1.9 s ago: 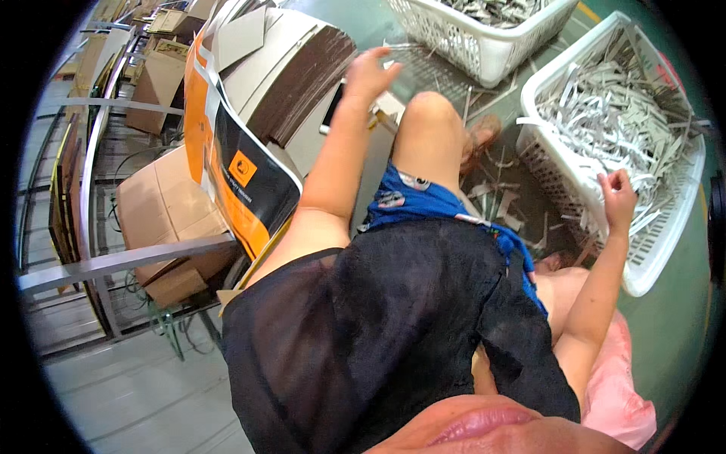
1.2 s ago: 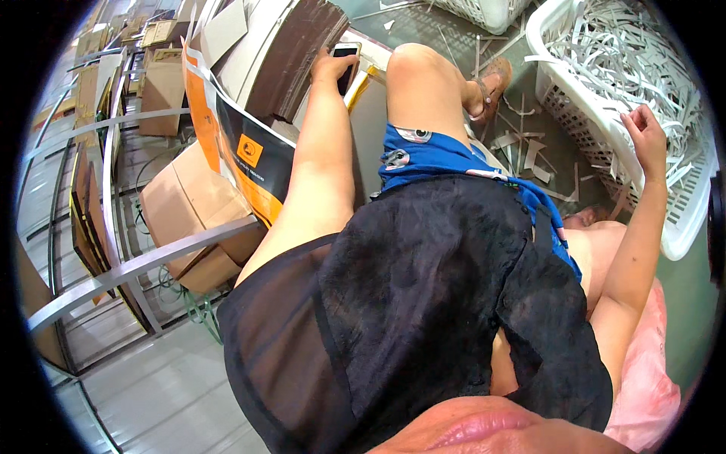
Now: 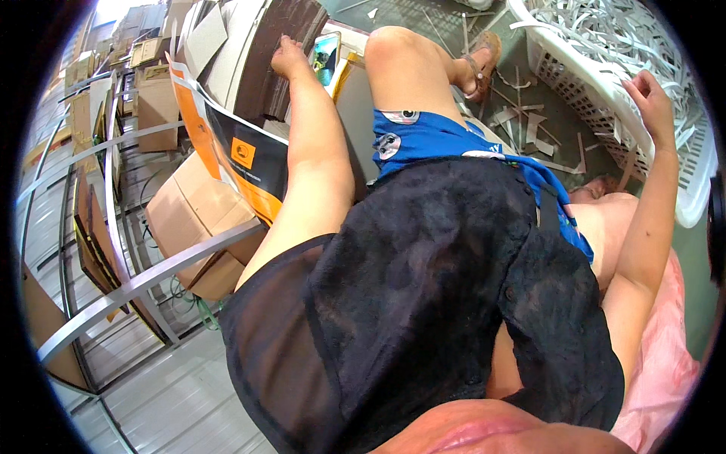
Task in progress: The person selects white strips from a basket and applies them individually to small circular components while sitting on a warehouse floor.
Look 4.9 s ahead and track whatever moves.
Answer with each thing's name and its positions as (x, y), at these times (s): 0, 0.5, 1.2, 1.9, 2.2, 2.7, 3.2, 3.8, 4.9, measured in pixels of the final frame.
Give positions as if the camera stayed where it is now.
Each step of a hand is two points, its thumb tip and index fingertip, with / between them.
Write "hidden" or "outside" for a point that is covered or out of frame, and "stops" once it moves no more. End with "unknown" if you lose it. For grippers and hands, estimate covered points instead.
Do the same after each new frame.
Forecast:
long white paper strip: hidden hidden hidden hidden hidden hidden (645, 67) (640, 53) (621, 6)
left hand: (283, 36)/(294, 41) outside (612, 54)/(614, 49) (620, 61)/(614, 58) (615, 57)/(609, 50) (640, 85)/(646, 73) (655, 62)/(653, 57) (643, 31)/(646, 41) unknown
right hand: (626, 81)/(638, 90) (626, 99)/(631, 98) (649, 107)/(654, 111) (660, 98)/(664, 102) (660, 96)/(664, 99) (665, 82)/(670, 89) (635, 73)/(635, 78) (632, 64)/(634, 69) unknown

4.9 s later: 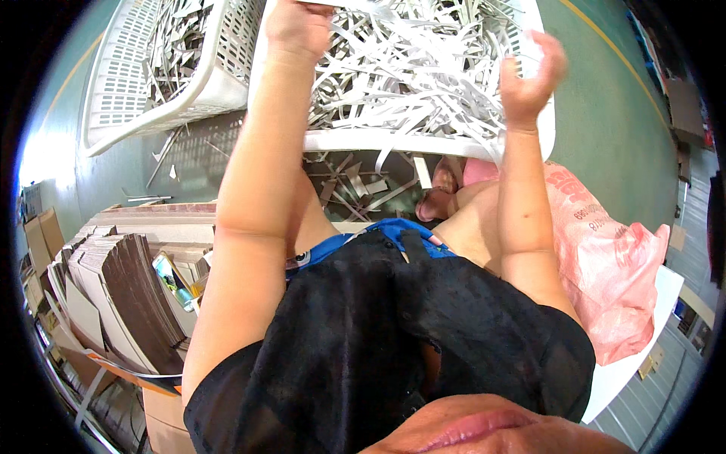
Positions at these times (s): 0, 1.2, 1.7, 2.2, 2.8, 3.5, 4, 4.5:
long white paper strip: (369, 11) (439, 33) (496, 19) (443, 90) (469, 92) (463, 103) (469, 104) (475, 96)
left hand: outside (434, 10)/(442, 22) outside outside (477, 30)/(487, 37) (462, 59)/(464, 53) (460, 59)/(464, 55) (474, 64)/(472, 57)
right hand: (506, 57)/(522, 35) (446, 67)/(457, 29) unknown

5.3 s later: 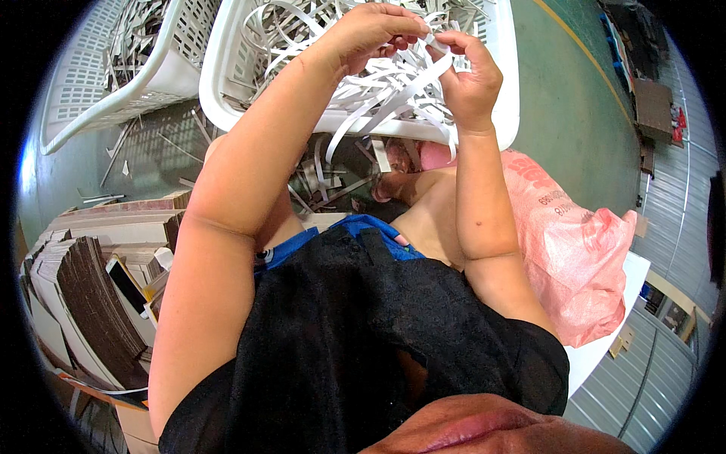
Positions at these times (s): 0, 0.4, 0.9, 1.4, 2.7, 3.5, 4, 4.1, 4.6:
left hand: (418, 28)/(418, 34) (422, 19)/(425, 21) (432, 22)/(437, 28) (434, 28)/(438, 30) (415, 20)/(416, 4) (422, 25)/(424, 11) (425, 32)/(425, 3) (425, 33)/(424, 3) (426, 28)/(424, 19)
right hand: (432, 50)/(440, 37) (431, 46)/(443, 43) (429, 44)/(435, 47) (441, 38)/(441, 41) (414, 37)/(427, 30) (427, 36)/(435, 33) (433, 35)/(436, 32) stops

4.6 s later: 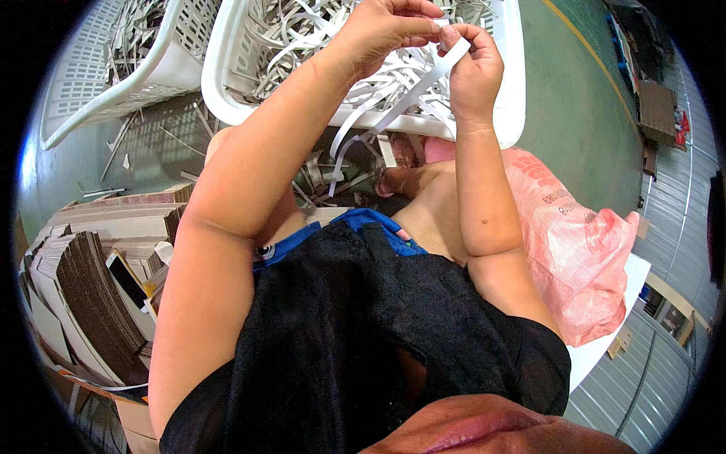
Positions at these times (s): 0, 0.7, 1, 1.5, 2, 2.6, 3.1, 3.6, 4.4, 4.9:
long white paper strip: (445, 64) (461, 51) (430, 50) (435, 53) (443, 46) (438, 54) (444, 42) (442, 39) (413, 66) (423, 41)
left hand: (435, 24)/(433, 14) outside (420, 28)/(419, 19) (425, 22)/(423, 14) (438, 30)/(434, 22) (422, 27)/(422, 17) (430, 33)/(433, 20) (432, 36)/(434, 27) outside (414, 19)/(415, 15)
right hand: (447, 31)/(446, 30) (499, 80)/(494, 64) (465, 57)/(481, 37) (431, 44)/(439, 35) (448, 33)/(458, 33) (440, 47)/(444, 35) (447, 40)/(453, 38) (442, 41)/(451, 35) (470, 77)/(452, 66) (477, 55)/(500, 35)

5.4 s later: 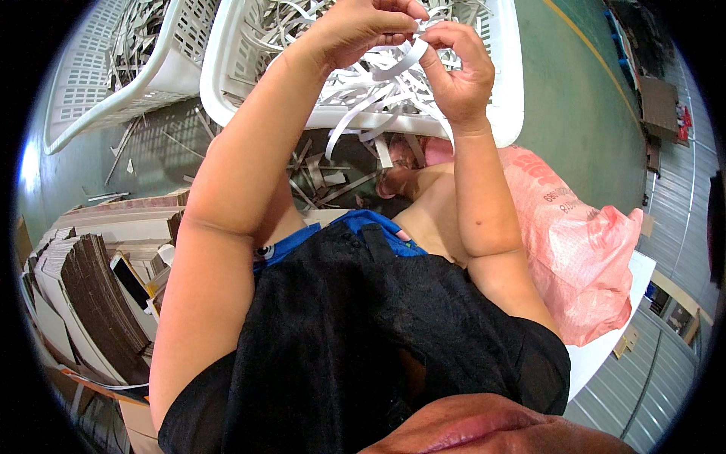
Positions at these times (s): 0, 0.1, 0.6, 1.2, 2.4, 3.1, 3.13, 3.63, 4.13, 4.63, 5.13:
long white paper strip: (413, 56) (417, 53) (424, 41) (419, 52) (456, 41) (417, 45) (420, 39) (425, 47) (414, 40) (437, 52) (439, 53)
left hand: (416, 23)/(419, 15) (418, 26)/(422, 16) (426, 28)/(427, 18) (413, 34)/(418, 26) outside (407, 31)/(411, 24) (410, 33)/(413, 26) (417, 23)/(418, 22) (398, 11)/(397, 6) (414, 18)/(410, 12) (419, 30)/(418, 26)
right hand: (419, 44)/(426, 36) (422, 42)/(428, 35) (434, 33)/(434, 26) (417, 51)/(428, 40) (463, 51)/(478, 47) (440, 49)/(451, 33) (421, 49)/(433, 32) (422, 32)/(424, 29) (421, 32)/(412, 13) (430, 35)/(431, 34) (431, 37)/(427, 26)

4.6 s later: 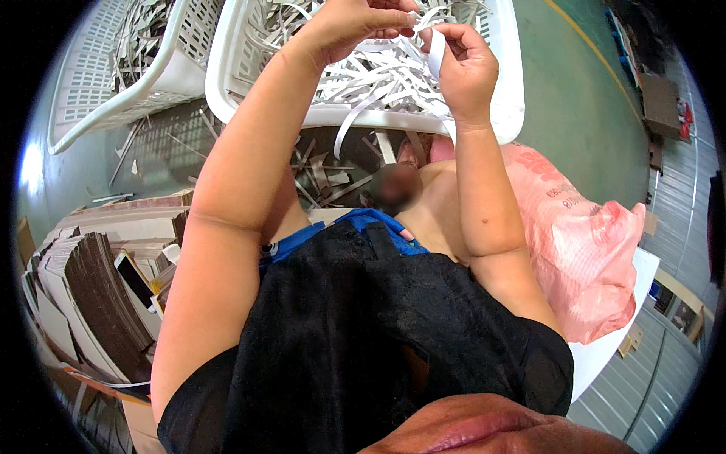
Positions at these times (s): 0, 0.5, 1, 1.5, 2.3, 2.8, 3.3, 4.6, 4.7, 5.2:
long white paper strip: (437, 50) (438, 51) (432, 43) (438, 38) (440, 42) (470, 48) (499, 50) (442, 51) (443, 50) (454, 59)
left hand: (413, 17)/(409, 12) (419, 28)/(418, 25) (407, 15)/(408, 8) (425, 27)/(424, 16) (421, 22)/(421, 17) outside outside (425, 28)/(422, 25) (426, 28)/(421, 25) (439, 41)/(434, 29)
right hand: (430, 33)/(431, 32) (431, 36)/(426, 24) (430, 36)/(426, 26) (436, 32)/(438, 33) (428, 34)/(429, 35) (492, 56)/(484, 46) (584, 128)/(587, 132) (436, 37)/(439, 36) (439, 37)/(442, 38) (449, 37)/(454, 32)

